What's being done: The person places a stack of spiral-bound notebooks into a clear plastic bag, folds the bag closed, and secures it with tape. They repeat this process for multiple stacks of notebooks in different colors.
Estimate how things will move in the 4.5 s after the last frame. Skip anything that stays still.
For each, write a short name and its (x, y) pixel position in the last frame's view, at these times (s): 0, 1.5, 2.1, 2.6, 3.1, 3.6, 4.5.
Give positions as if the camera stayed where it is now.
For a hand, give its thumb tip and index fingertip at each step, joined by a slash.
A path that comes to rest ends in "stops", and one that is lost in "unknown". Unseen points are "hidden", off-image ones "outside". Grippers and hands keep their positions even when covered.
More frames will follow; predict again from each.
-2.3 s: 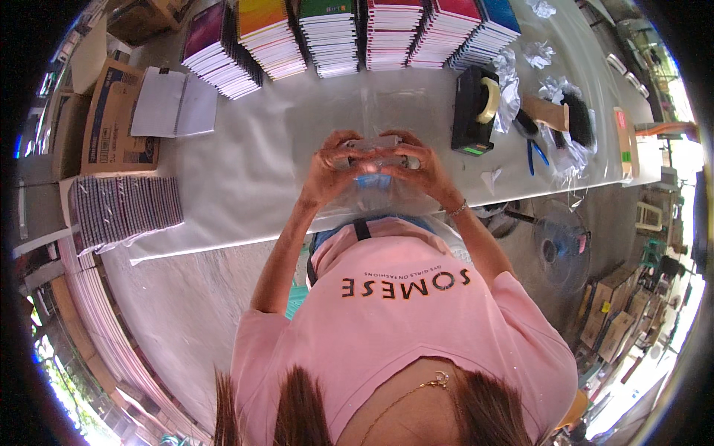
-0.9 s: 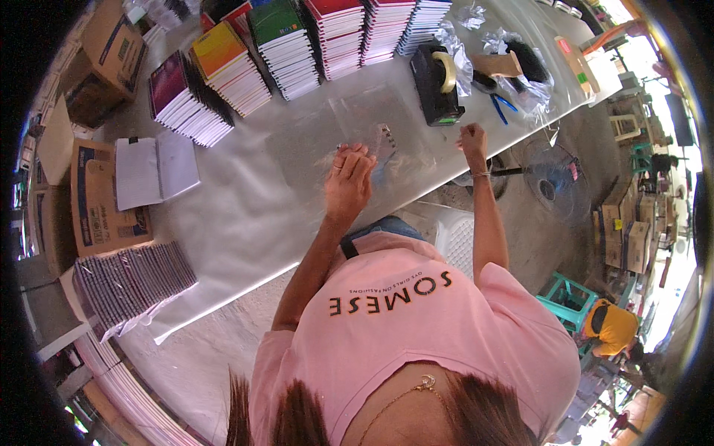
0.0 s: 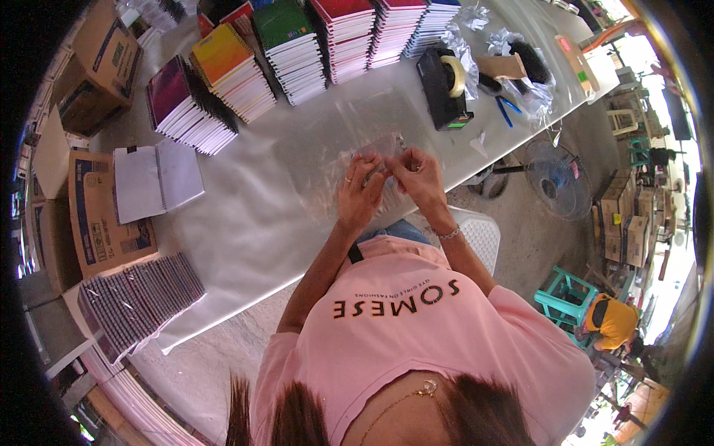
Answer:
plastic-wrapped notebook bundle: (377, 162) (149, 236) (87, 319) stops
left hand: (381, 180)/(380, 176) (181, 257)/(122, 234) (115, 345)/(88, 347) (183, 278)/(151, 264) (328, 193)/(307, 174) (291, 230)/(268, 238) (311, 281)/(301, 296)
right hand: (388, 160)/(393, 169) (406, 123)/(426, 125) (379, 151)/(392, 148) (405, 140)/(410, 139) (401, 146)/(405, 143) (414, 104)/(414, 101) (402, 3)/(403, 2)

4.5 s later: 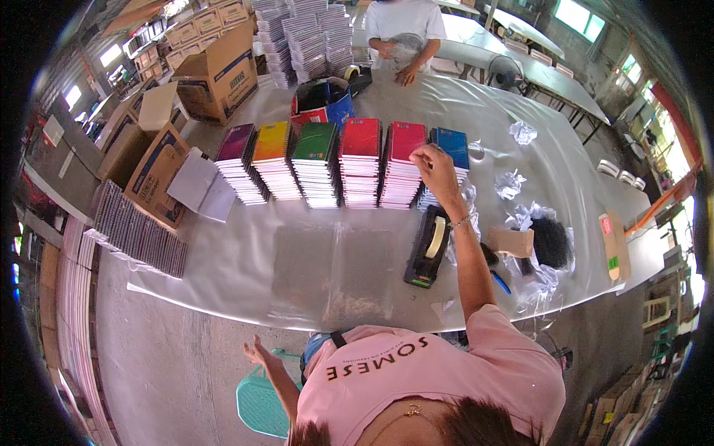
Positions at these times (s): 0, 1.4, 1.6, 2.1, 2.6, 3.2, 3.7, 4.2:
left hand: (255, 336)/(243, 341) (220, 285)/(205, 280) (221, 286)/(208, 277) (226, 288)/(216, 278) (227, 288)/(219, 279) (228, 290)/(221, 278) (230, 289)/(222, 278) (222, 284)/(215, 277)
right hand: (412, 157)/(416, 156) (332, 201)/(338, 201) (315, 202)/(323, 202) (268, 194)/(276, 192) (260, 198)/(268, 196) (261, 202)/(269, 201) (244, 157)/(242, 151) (239, 160)/(226, 152)

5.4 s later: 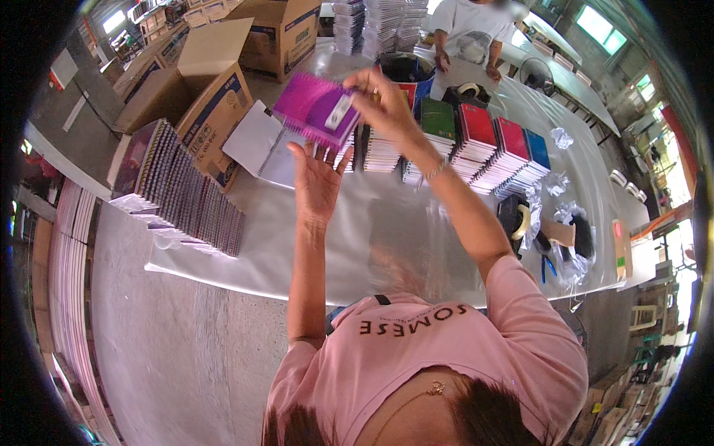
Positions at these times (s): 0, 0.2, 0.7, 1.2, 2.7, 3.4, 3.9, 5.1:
purple spiral notebook: (317, 109) (310, 157) (334, 174) (354, 155) hidden hidden hidden hidden
yellow spiral notebook: (393, 103) (393, 103) (387, 91) (338, 176) (441, 213) (455, 208) (471, 191) (492, 208)
green spiral notebook: (437, 118) (437, 118) (437, 118) (437, 118) (407, 212) (417, 205) (427, 193) (473, 214)
red spiral notebook: (477, 124) (477, 124) (477, 124) (477, 124) (473, 119) (477, 120) (453, 136) (492, 193)
pink spiral notebook: (512, 139) (512, 139) (512, 139) (512, 139) (512, 139) (512, 139) (512, 139) (438, 192)
left hand: (293, 142)/(324, 125) (299, 153)/(315, 143) (323, 169)/(333, 163) (330, 168)/(336, 156) (409, 204)/(414, 202) (420, 196)/(423, 191) (419, 181)/(427, 171) (456, 189)/(452, 179)
right hand: (351, 98)/(347, 87) (349, 131)/(348, 117) (395, 107)/(383, 90) (404, 137)/(403, 123) (454, 142)/(451, 130) (461, 126)/(459, 118) (479, 147)/(478, 131) (518, 159)/(523, 151)

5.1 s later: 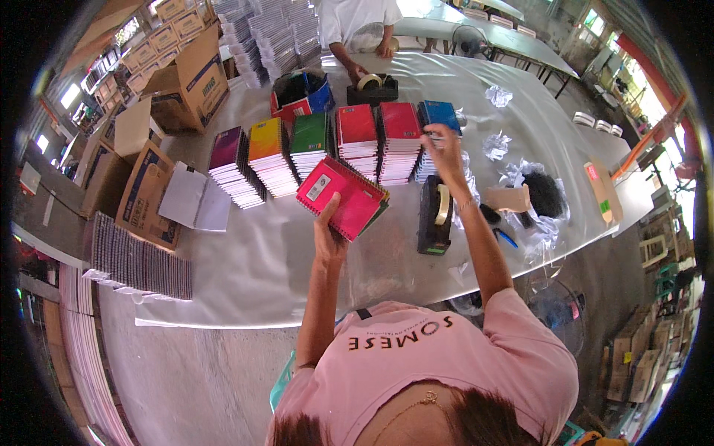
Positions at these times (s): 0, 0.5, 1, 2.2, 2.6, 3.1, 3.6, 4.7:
green spiral notebook: (378, 212) (385, 228) (377, 248) hidden hidden hidden hidden hidden
red spiral notebook: (373, 187) (377, 198) (369, 213) hidden hidden hidden hidden hidden
pink spiral notebook: (340, 198) (349, 207) (363, 209) hidden hidden hidden hidden hidden
blue spiral notebook: (440, 116) (447, 111) (342, 223) (353, 275) (356, 274) (393, 266) (403, 271) (384, 259)
clear plastic sheet: (374, 259) (374, 259) (374, 259) (374, 259) (374, 259) (360, 261) (355, 264) (346, 262)
left hand: (334, 194)/(338, 184) (341, 205)/(347, 198) (329, 217)/(344, 210) (345, 285)/(328, 246) (349, 284)/(333, 250) (344, 290)/(334, 264) (348, 298)/(332, 273) (337, 311)/(333, 292)
right hand: (419, 137)/(428, 126) (454, 114)/(463, 105) (382, 188)/(370, 179) (361, 280)/(367, 242) (368, 284)/(374, 249) (400, 268)/(394, 255) (411, 273)/(408, 258) (388, 267)/(396, 246)

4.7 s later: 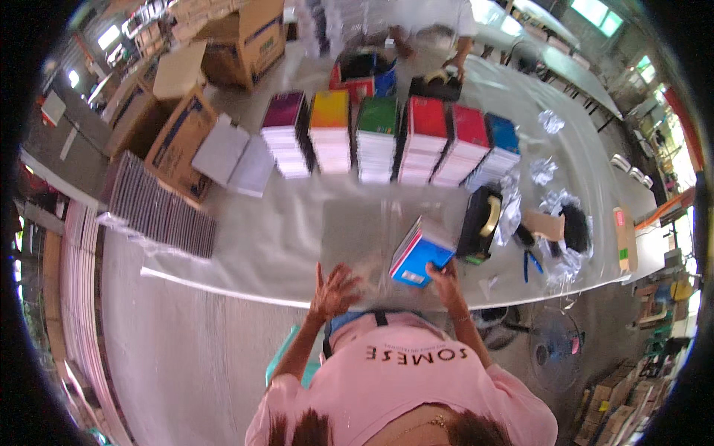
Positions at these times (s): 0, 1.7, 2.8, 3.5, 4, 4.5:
blue spiral notebook: (423, 258) (385, 263) (387, 246) stops
left hand: (359, 299)/(360, 279) (375, 273)/(362, 242) (376, 246)/(369, 239) (379, 251)/(367, 236) (350, 252)/(327, 237) (349, 257)/(328, 239)
right hand: (425, 266)/(435, 246) (392, 274)/(398, 242) (394, 253)/(392, 244) (394, 255)/(396, 248) (419, 258)/(437, 246) (415, 262)/(434, 247)

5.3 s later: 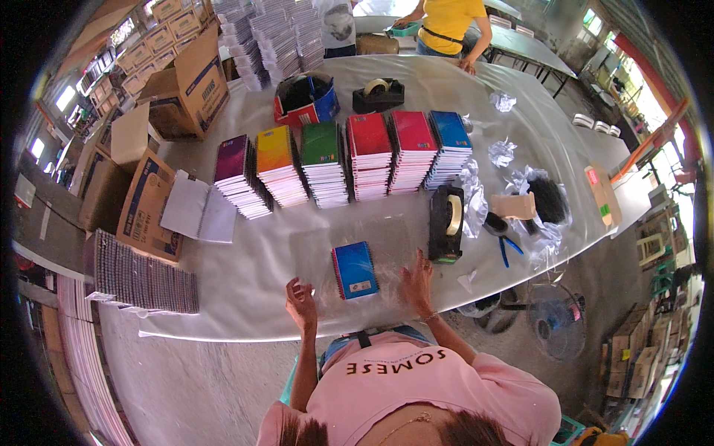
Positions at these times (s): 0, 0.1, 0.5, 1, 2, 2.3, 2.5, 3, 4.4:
left hand: (308, 286)/(296, 277) (307, 287)/(300, 281) (309, 290)/(307, 286) stops
right hand: (402, 270)/(417, 249) (406, 272)/(420, 250) (410, 279)/(413, 262) (409, 278)/(408, 268) stops

